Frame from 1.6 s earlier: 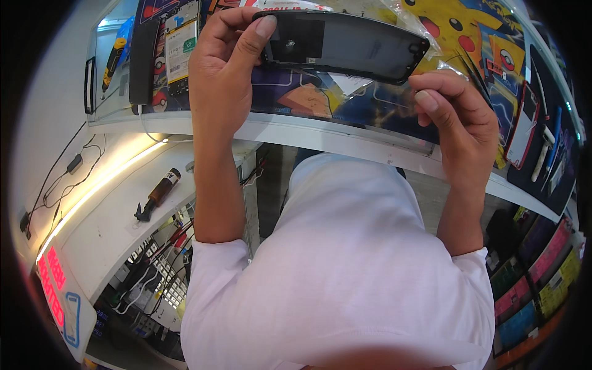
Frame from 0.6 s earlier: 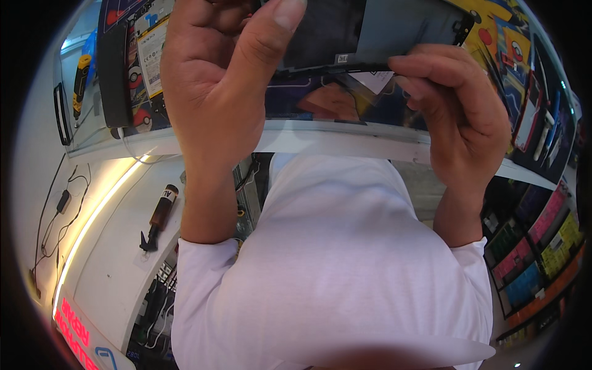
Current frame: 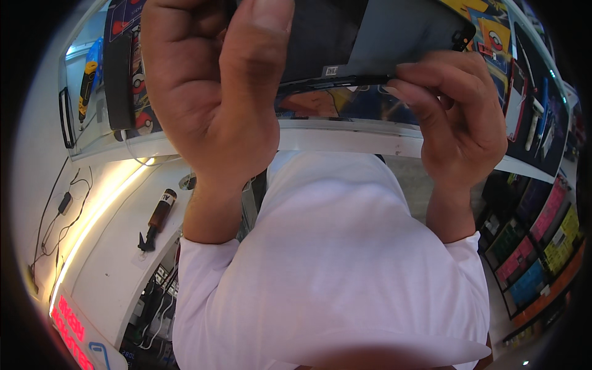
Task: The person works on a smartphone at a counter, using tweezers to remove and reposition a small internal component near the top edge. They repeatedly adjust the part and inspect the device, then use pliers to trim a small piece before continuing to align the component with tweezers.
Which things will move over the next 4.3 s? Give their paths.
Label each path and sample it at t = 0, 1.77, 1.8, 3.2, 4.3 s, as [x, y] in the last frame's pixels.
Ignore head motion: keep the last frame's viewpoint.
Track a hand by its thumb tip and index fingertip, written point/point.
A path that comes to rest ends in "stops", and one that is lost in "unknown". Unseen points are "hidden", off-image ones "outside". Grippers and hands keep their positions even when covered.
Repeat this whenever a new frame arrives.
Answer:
black phone back cover: [361, 33] [459, 49] [459, 53] outside outside
right hand: [398, 87]/[408, 69] [405, 100]/[430, 100] [406, 102]/[429, 103] [479, 72]/[484, 59] [521, 100]/[514, 39]

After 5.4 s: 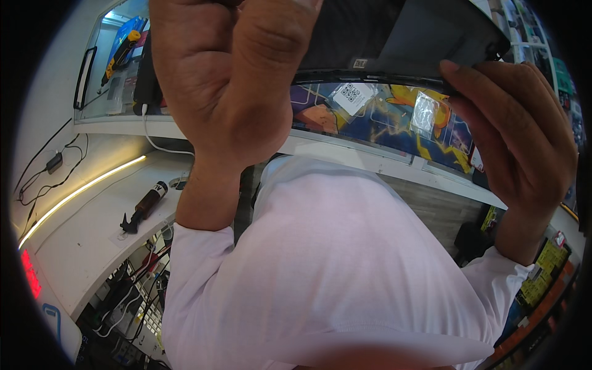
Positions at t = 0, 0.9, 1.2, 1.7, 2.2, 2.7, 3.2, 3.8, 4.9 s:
black phone back cover: [390, 35] [389, 28] [390, 25] [397, 33] [393, 40] [393, 40] [398, 48] [397, 49] [396, 55]
right hand: [467, 104]/[451, 67] [471, 100]/[456, 64] [474, 97]/[459, 61] [487, 94]/[460, 59] [491, 100]/[458, 62] [492, 106]/[464, 66] [483, 109]/[456, 72] [488, 115]/[470, 70] [483, 120]/[462, 77]

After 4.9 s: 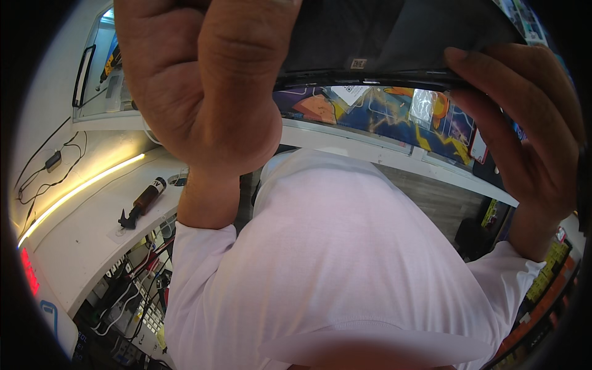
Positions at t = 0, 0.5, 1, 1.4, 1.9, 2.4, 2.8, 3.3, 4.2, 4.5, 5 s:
black phone back cover: [388, 33] [391, 39] [395, 42] [398, 33] [403, 37] [403, 28] [415, 26] [413, 18] [426, 16] [421, 25] [436, 33]
blue metal tweezers: hidden hidden hidden [425, 180] [406, 178] [436, 157] [408, 143] [396, 135] [412, 139] [404, 134] [415, 155]

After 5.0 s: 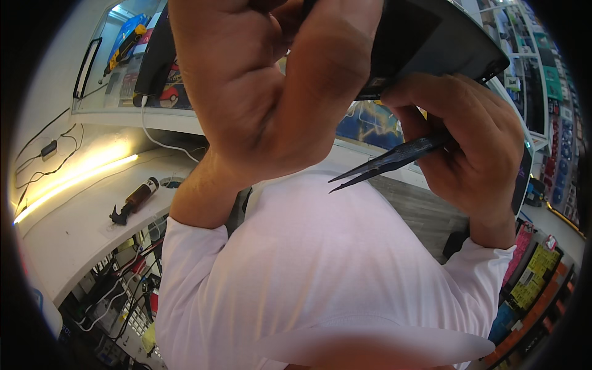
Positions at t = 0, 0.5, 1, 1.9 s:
black phone back cover: [416, 46] [397, 29] hidden outside
blue metal tweezers: [400, 156] [424, 119] [495, 83] [476, 158]
right hand: [406, 106]/[397, 94] [437, 100]/[420, 73] [491, 51]/[512, 28] [471, 78]/[514, 71]

